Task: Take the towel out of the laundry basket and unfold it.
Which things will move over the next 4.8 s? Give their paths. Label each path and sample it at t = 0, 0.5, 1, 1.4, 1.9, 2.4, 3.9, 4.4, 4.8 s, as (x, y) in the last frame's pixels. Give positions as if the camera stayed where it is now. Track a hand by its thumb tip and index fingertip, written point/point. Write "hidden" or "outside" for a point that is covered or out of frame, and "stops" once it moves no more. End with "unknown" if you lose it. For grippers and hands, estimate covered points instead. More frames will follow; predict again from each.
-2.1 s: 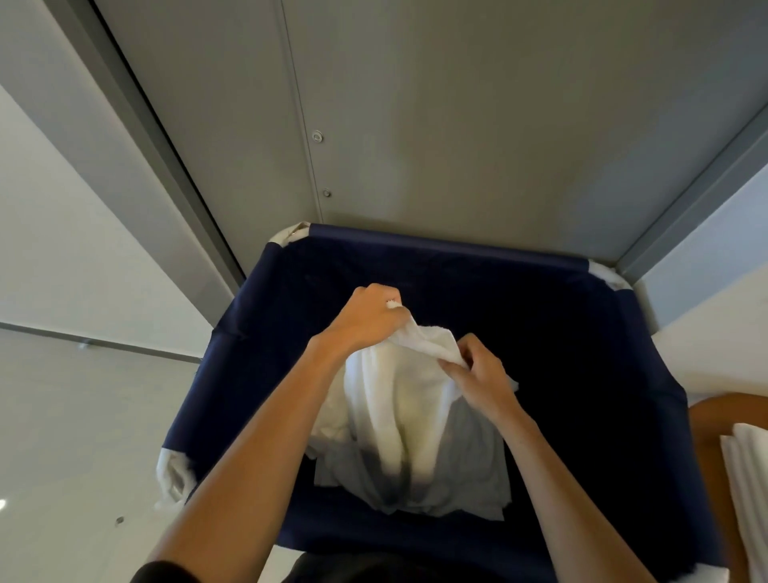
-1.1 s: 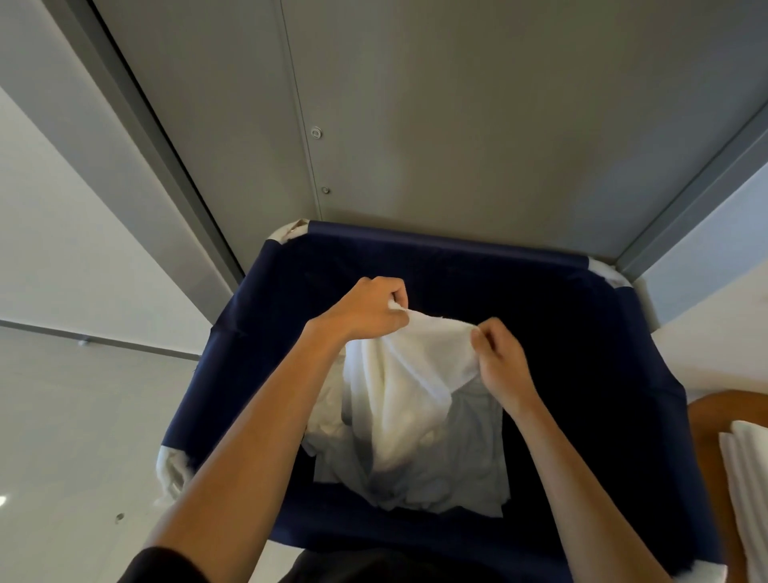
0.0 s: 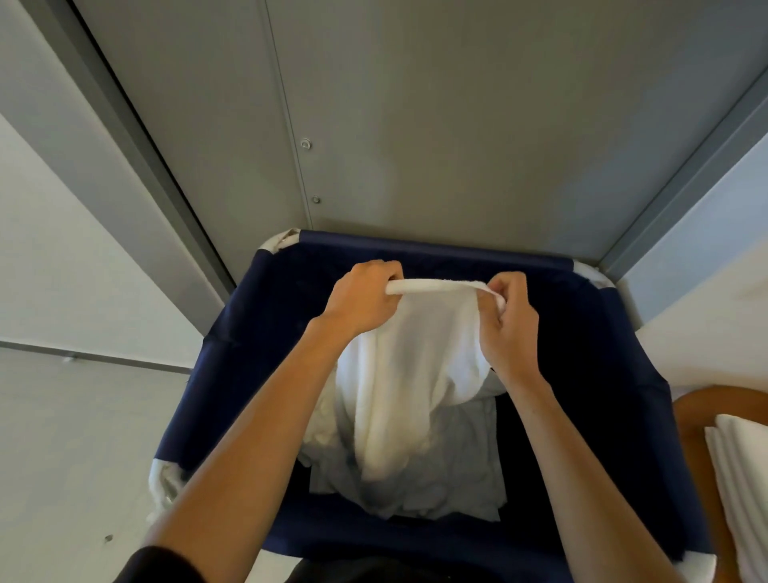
white towel: (410, 361) (417, 337) (422, 350) (420, 370) (422, 368) (423, 370) (421, 361) (420, 354) (434, 355)
left hand: (394, 289)/(397, 291) (394, 239)/(395, 233) (418, 255)/(423, 260) (426, 298)/(431, 289) (432, 276)/(434, 273) (420, 278)/(431, 269) (455, 258)/(433, 265) (443, 248)/(418, 254) (430, 271)/(433, 270)
right hand: (485, 293)/(486, 292) (499, 282)/(488, 264) (482, 287)/(481, 289) (470, 287)/(451, 278) (467, 291)/(460, 296) (463, 299)/(465, 299) (440, 310)/(443, 307) (456, 301)/(462, 311) (475, 296)/(476, 292)

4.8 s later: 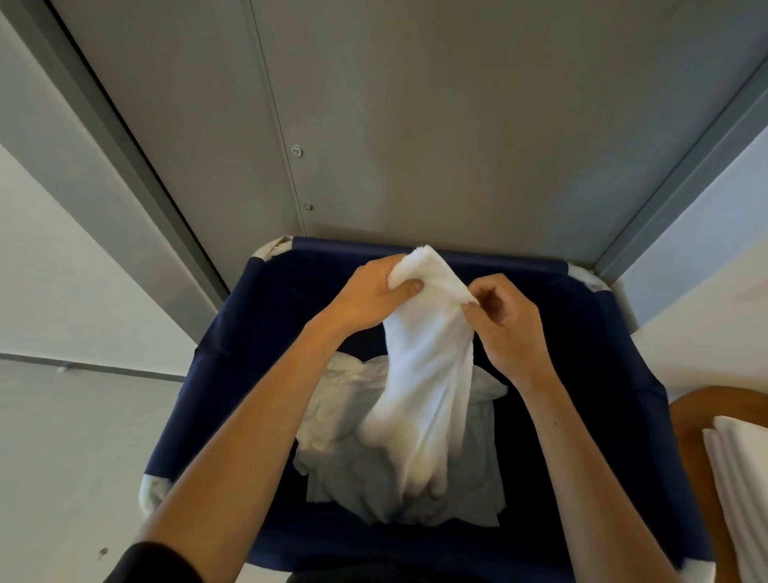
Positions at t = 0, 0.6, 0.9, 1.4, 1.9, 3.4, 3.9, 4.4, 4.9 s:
white towel: (425, 367) (391, 364) (388, 361) (387, 349) (416, 385) (411, 411) (387, 407) (390, 416) (410, 433)
left hand: (419, 281)/(424, 280) (424, 265)/(422, 274) (414, 258)/(408, 270) (350, 244)/(342, 229) (433, 336)/(438, 321) (418, 354)/(420, 348) (401, 322)/(408, 322) (393, 371)/(399, 344) (411, 367)/(412, 364)
right hand: (465, 306)/(466, 302) (408, 344)/(414, 316) (402, 373)/(407, 348) (430, 347)/(443, 357) (427, 318)/(439, 336) (424, 341)/(424, 350) (439, 398)/(440, 403) (428, 361)/(428, 368) (429, 381)/(437, 383)

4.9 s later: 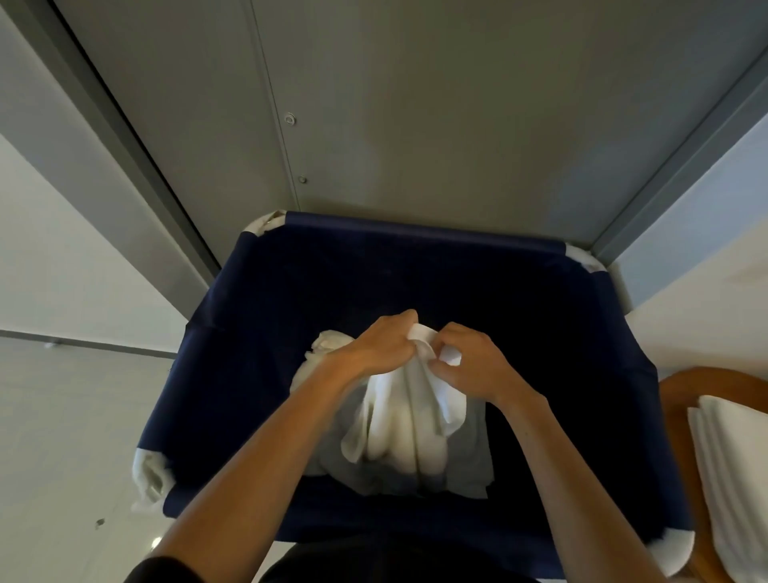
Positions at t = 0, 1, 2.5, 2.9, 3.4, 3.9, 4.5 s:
white towel: (406, 409) (402, 398) (410, 406) (411, 395) (427, 379) (439, 379) (444, 385)
left hand: (407, 344)/(408, 341) (421, 334)/(425, 336) (423, 350)/(425, 349) (423, 356)/(415, 356) (373, 314)/(363, 322) (374, 356)/(374, 350) (413, 349)/(412, 353)
right hand: (425, 358)/(433, 359) (441, 333)/(434, 339) (454, 337)/(451, 342) (480, 315)/(470, 312) (539, 313)/(527, 316) (495, 301)/(492, 297) (489, 305)/(488, 302)

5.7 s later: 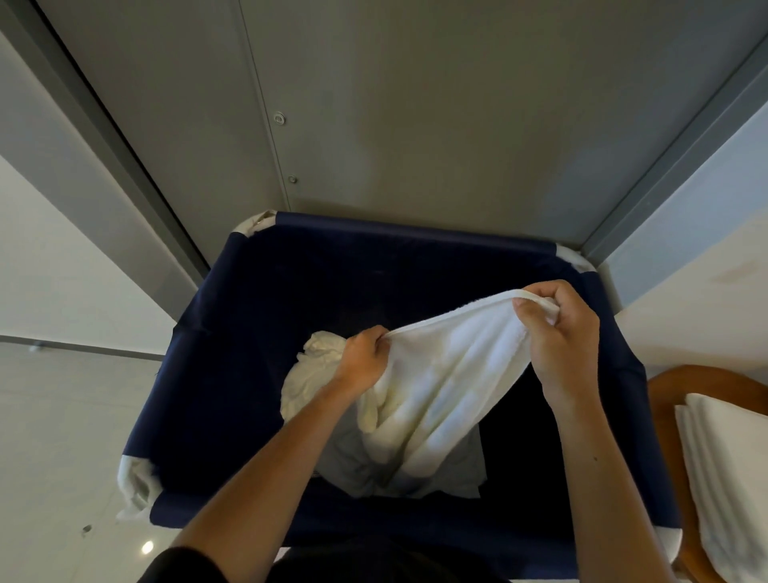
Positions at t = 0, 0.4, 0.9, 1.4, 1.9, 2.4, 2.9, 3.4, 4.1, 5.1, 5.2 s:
white towel: (444, 379) (407, 396) (407, 379) (421, 375) (395, 378) (384, 398) (384, 396) (402, 385) (409, 376) (442, 378) (435, 375)
left hand: (383, 338)/(389, 350) (426, 310)/(438, 313) (363, 359)/(368, 356) (291, 377)/(297, 366) (299, 354)/(299, 367) (375, 335)/(376, 350) (382, 333)/(390, 336) (325, 378)/(331, 350) (276, 300)/(283, 304) (376, 411)/(390, 394) (381, 405)/(377, 391)
right hand: (518, 301)/(517, 295) (432, 336)/(430, 341) (441, 320)/(447, 327) (496, 302)/(499, 308) (495, 320)/(491, 320) (401, 349)/(402, 354) (401, 355)/(407, 350) (445, 337)/(441, 330) (501, 338)/(497, 327) (493, 320)/(486, 302) (494, 317)/(488, 299)

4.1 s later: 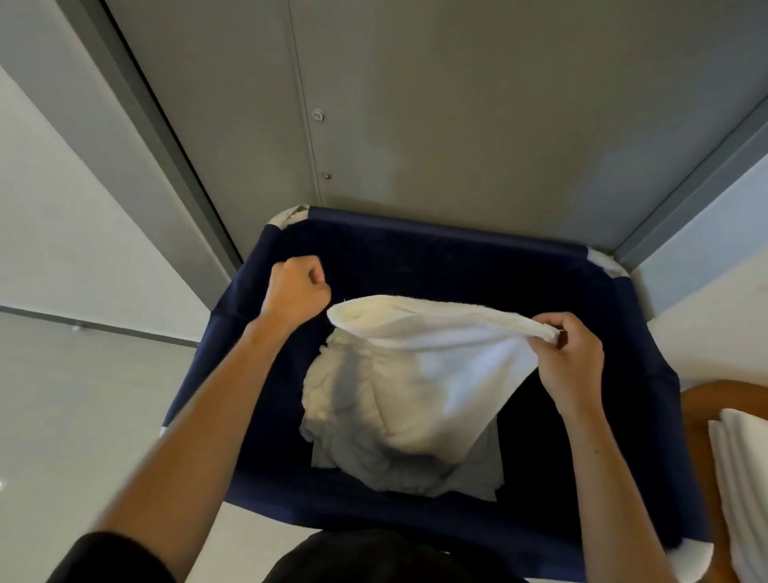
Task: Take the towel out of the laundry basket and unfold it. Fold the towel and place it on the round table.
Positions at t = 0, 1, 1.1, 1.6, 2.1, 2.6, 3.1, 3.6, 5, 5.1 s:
white towel: (438, 367) (470, 370) (464, 367) (456, 356) (455, 364) (401, 335) (415, 337) (395, 344) outside outside
left hand: (312, 287)/(320, 290) (402, 401)/(415, 385) (407, 395)/(403, 382) (389, 386)/(401, 375) (356, 358)/(355, 348) (308, 266)/(310, 268) (316, 281)/(307, 261) (304, 249)/(303, 233) outside outside
right hand: (532, 333)/(529, 322) (526, 314)/(520, 295) (527, 311)/(522, 292) (519, 303)/(513, 285) (530, 304)/(529, 291) (541, 314)/(542, 300) (516, 326)/(522, 293) (532, 321)/(534, 313) outside outside

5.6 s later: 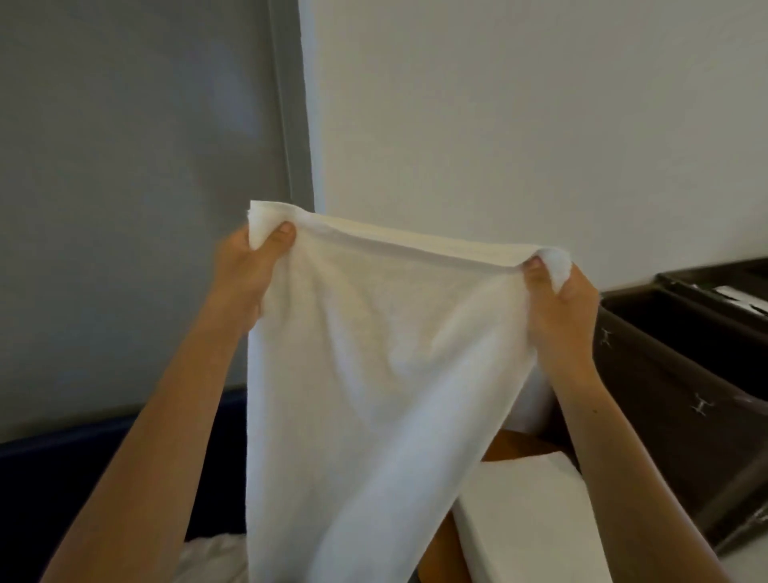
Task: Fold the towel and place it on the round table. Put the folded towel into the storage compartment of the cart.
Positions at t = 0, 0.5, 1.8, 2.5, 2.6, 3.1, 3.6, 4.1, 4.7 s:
white towel: (378, 379) (519, 285) (710, 395) (652, 511) (634, 506) (562, 514) (548, 523) (542, 533) (548, 526)
stack of folded white towels: (530, 523) (530, 523) (530, 523) (530, 523) (530, 523) (528, 556) outside outside outside
left hand: (288, 222)/(288, 223) (455, 156)/(455, 156) (604, 327)/(599, 328) (546, 448)/(542, 447) (534, 443)/(530, 445) (483, 468)/(473, 477) (514, 532)/(469, 526) (509, 543)/(489, 553) (520, 528)/(495, 549)
right hand: (539, 255)/(527, 254) (648, 182)/(635, 184) outside (698, 425)/(687, 417) (677, 425)/(668, 419) (593, 437)/(591, 435) (593, 531)/(597, 510) (584, 531)/(608, 533) (595, 530)/(599, 522)

